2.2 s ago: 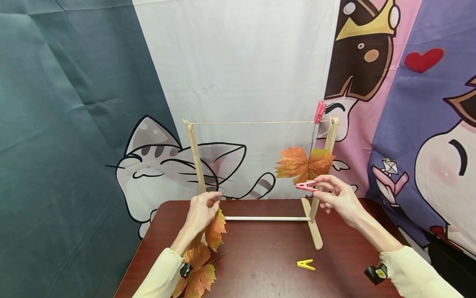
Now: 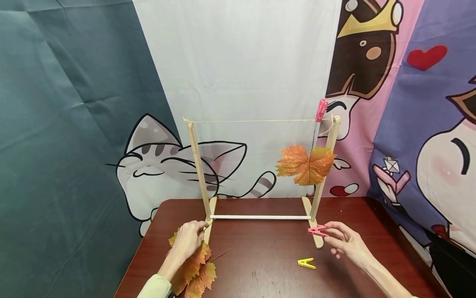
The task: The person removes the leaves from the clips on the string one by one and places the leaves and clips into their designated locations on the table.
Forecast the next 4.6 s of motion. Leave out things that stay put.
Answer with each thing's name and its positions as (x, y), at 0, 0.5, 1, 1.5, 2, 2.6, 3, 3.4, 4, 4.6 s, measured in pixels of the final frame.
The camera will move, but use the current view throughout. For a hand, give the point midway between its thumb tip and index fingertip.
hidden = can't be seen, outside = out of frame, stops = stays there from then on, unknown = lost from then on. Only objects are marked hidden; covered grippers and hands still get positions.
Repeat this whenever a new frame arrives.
orange maple leaf: (192, 262) (190, 265) (190, 268) (189, 269) (186, 270) (182, 271) (181, 271) stops
pink clothespin: (318, 231) (320, 236) (321, 240) (321, 243) (323, 248) (323, 252) (323, 255) stops
left hand: (203, 230) (203, 235) (204, 240) (205, 242) (207, 245) (209, 249) (210, 250) (211, 252) (211, 254) (211, 256)
right hand: (326, 234) (327, 239) (328, 244) (329, 248) (330, 252) (330, 257) (330, 259) stops

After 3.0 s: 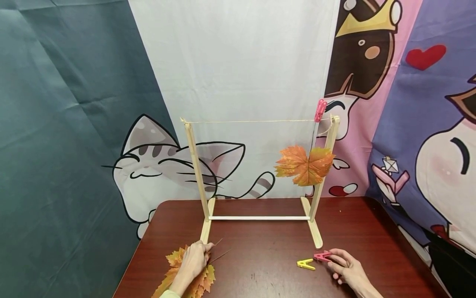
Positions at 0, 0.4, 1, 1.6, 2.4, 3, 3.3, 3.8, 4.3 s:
left hand: (208, 252) (209, 254) (209, 256) (209, 258) (214, 247) (241, 213) (251, 196) (266, 172) (278, 158)
right hand: (329, 260) (329, 261) (328, 263) (326, 262) (329, 255) (332, 215) (332, 201) (336, 177) (339, 155)

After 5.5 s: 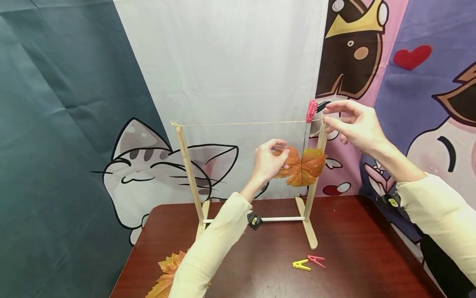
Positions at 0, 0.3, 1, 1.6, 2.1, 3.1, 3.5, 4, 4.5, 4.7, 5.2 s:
orange maple leaf: (301, 166) (301, 166) (305, 167) (306, 167) (306, 167) (306, 167) (305, 166) (302, 166) (301, 169) (297, 173) (284, 184)
pink clothespin: (312, 112) (312, 112) (312, 112) (311, 111) (311, 111) (312, 111) (313, 110) (316, 107) (322, 108) (324, 111) (327, 122)
left hand: (289, 148) (294, 146) (304, 142) (306, 140) (307, 141) (306, 141) (305, 140) (303, 141) (300, 143) (296, 144) (282, 151)
right hand: (326, 115) (322, 108) (317, 103) (312, 103) (312, 104) (313, 103) (315, 101) (319, 99) (322, 100) (326, 103) (331, 117)

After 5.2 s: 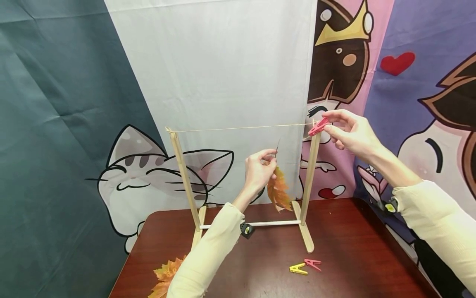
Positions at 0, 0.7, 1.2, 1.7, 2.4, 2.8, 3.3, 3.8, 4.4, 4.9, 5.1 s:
orange maple leaf: (279, 189) (262, 195) (251, 205) (241, 214) (228, 229) (217, 241) (200, 256) (192, 271) (186, 280) (184, 283) (183, 284)
pink clothespin: (319, 127) (317, 141) (317, 151) (318, 166) (317, 195) (317, 202) (315, 211) (315, 224) (316, 244) (314, 256) (313, 261)
left hand: (277, 156) (259, 164) (250, 174) (241, 183) (231, 197) (224, 207) (214, 220) (206, 230) (199, 241) (199, 248) (199, 250)
right hand: (323, 122) (325, 140) (327, 153) (327, 170) (325, 197) (325, 204) (323, 213) (323, 226) (322, 246) (321, 259) (320, 263)

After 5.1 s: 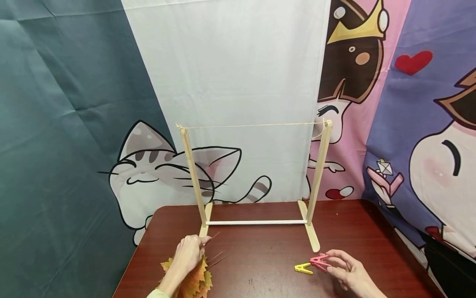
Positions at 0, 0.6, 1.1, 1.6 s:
pink clothespin: (320, 261) (320, 269) (320, 275) (322, 279)
left hand: (205, 245) (208, 251) (208, 254) (208, 258)
right hand: (327, 264) (327, 273) (325, 278) (326, 283)

